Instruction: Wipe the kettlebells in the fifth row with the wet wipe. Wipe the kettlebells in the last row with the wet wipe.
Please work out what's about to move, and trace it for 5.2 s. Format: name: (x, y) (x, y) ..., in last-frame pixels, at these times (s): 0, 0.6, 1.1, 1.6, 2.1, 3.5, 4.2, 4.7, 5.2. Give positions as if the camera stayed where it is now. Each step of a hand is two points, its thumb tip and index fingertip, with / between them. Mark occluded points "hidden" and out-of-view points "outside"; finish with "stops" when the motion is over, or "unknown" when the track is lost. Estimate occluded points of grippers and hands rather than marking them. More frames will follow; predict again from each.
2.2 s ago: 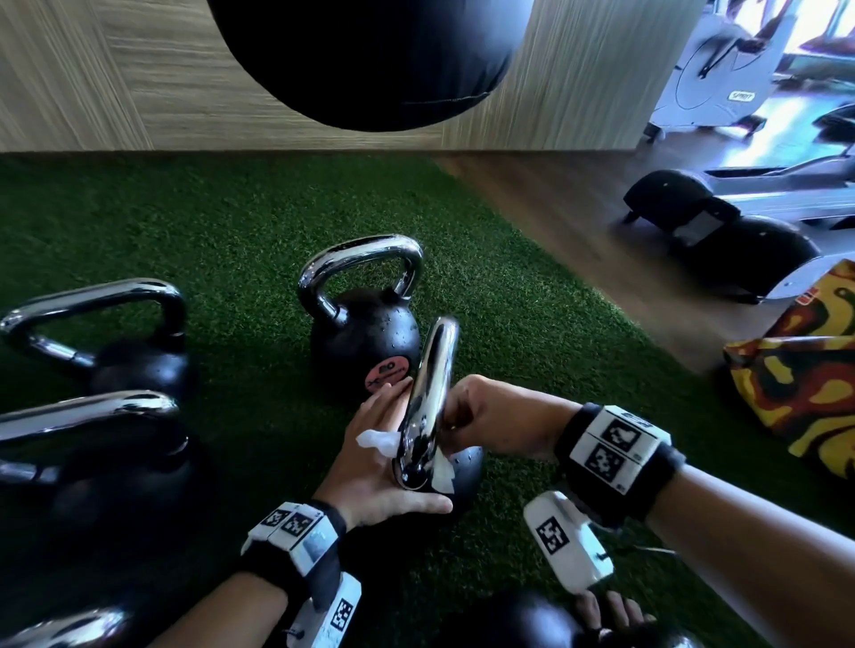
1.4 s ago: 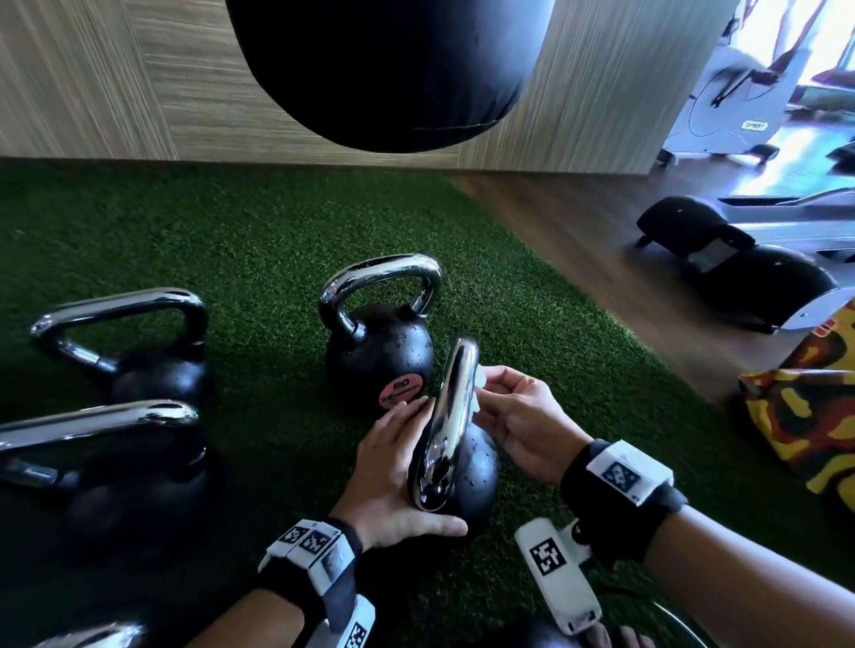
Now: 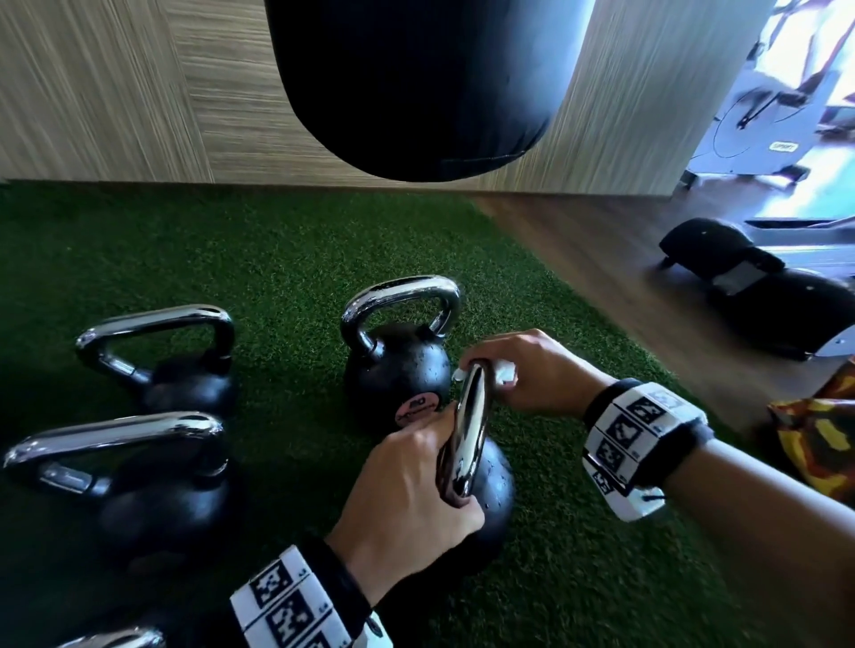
white wet wipe: (502, 373) (555, 414) (486, 286) (428, 259) (439, 273) (434, 244) (412, 285) (348, 322) (362, 364)
black kettlebell with chrome handle: (464, 478) (467, 483) (454, 423) stops
black kettlebell with chrome handle: (399, 358) (399, 358) (399, 358) (411, 356) (412, 352) (451, 333) (422, 349) (410, 355) (412, 351)
left hand: (466, 493)/(475, 446) (417, 467)/(468, 393) (354, 391)/(336, 342) (393, 370)/(383, 334) (397, 367)/(376, 331) (422, 232)/(431, 248) (400, 292)/(413, 265) (347, 312)/(339, 294) (358, 350)/(357, 374)
right hand: (491, 387)/(458, 368) (533, 424)/(525, 400) (483, 286)/(469, 277) (440, 260)/(427, 250) (464, 266)/(435, 280) (442, 244)/(452, 232) (426, 331)/(423, 323) stops

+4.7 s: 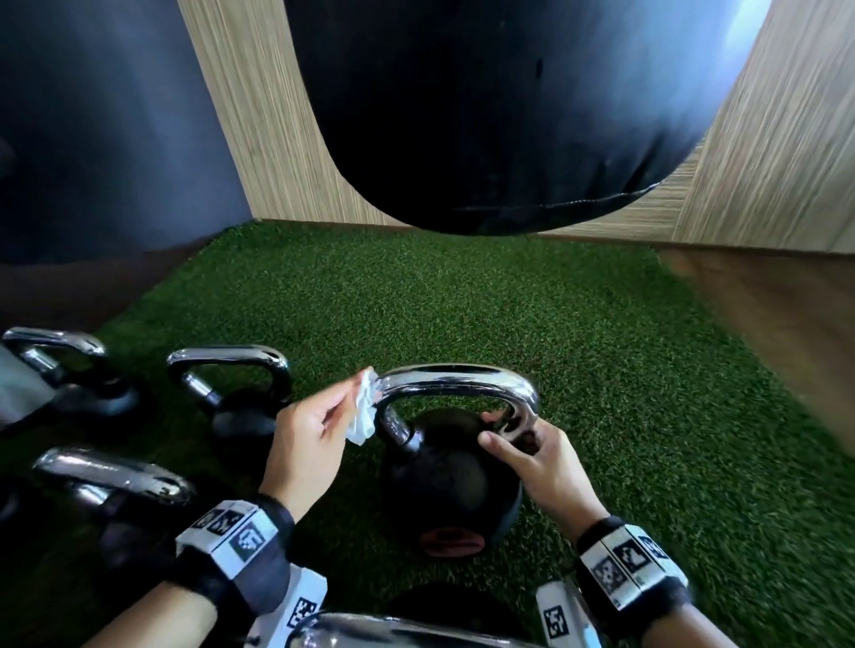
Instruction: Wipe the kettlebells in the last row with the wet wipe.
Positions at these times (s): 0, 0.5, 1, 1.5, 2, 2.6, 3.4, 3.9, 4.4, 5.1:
white wet wipe: (362, 406) (383, 459) (390, 438) (430, 393) (430, 376) (433, 372) (433, 488) (406, 414) (458, 339) (484, 382)
left hand: (358, 395)/(368, 367) (379, 442)/(378, 469) (405, 420)/(386, 449) (441, 383)/(427, 404) (430, 368)/(428, 394) (435, 371)/(439, 356) (436, 480)/(436, 471) (411, 412)/(416, 391) (437, 320)/(460, 332) (499, 482)/(470, 406)
right hand: (481, 436)/(487, 421) (480, 436)/(484, 418) (491, 475)/(501, 452) (463, 433)/(472, 391) (468, 432)/(473, 397) (464, 432)/(472, 397) (467, 433)/(471, 400) (503, 411)/(499, 388) (461, 357)/(473, 320) (476, 389)/(492, 375)

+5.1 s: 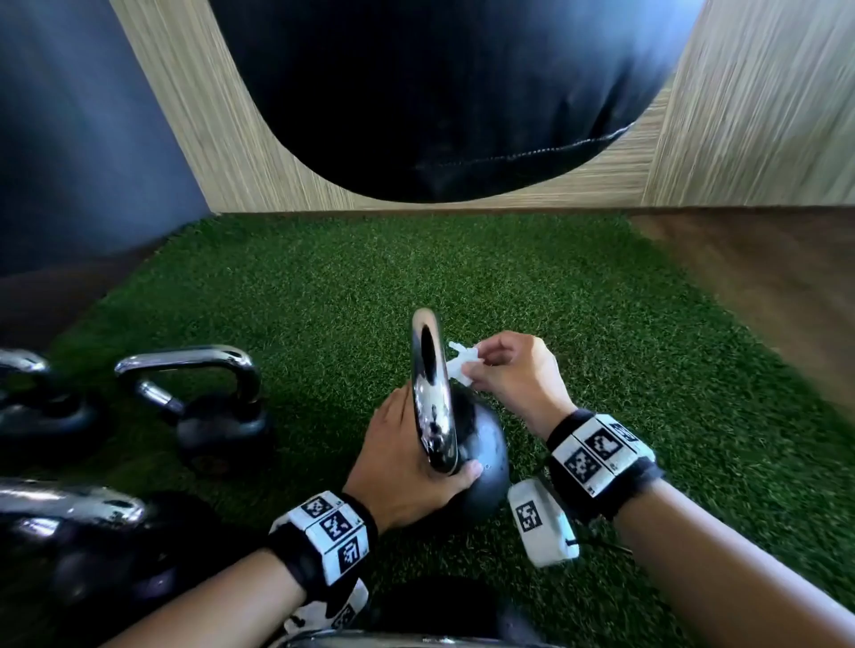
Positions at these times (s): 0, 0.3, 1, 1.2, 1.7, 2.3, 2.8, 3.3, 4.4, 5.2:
white wet wipe: (462, 362) (450, 367) (444, 332) (448, 329) (422, 415) (434, 430) (430, 443) (438, 383) (447, 356) (439, 298)
black kettlebell with chrome handle: (445, 438) (438, 434) (440, 435) (439, 437) (439, 442) (438, 441) (438, 447) (439, 442) (441, 433) (421, 446)
left hand: (484, 465)/(449, 389) (455, 477)/(447, 384) (438, 511)/(445, 401) (440, 509)/(444, 400) (445, 512)/(457, 400) (444, 514)/(447, 412) (444, 514)/(452, 399) (441, 514)/(443, 411) (443, 512)/(442, 398) (428, 356)/(397, 362)
right hand: (454, 371)/(470, 355) (452, 365)/(457, 353) (450, 324)/(439, 311) (454, 324)/(441, 312) (431, 421)/(429, 401) (430, 434)/(421, 429) (425, 433)/(422, 440) (436, 400)/(430, 385) (436, 358)/(458, 358) (436, 317)/(412, 294)

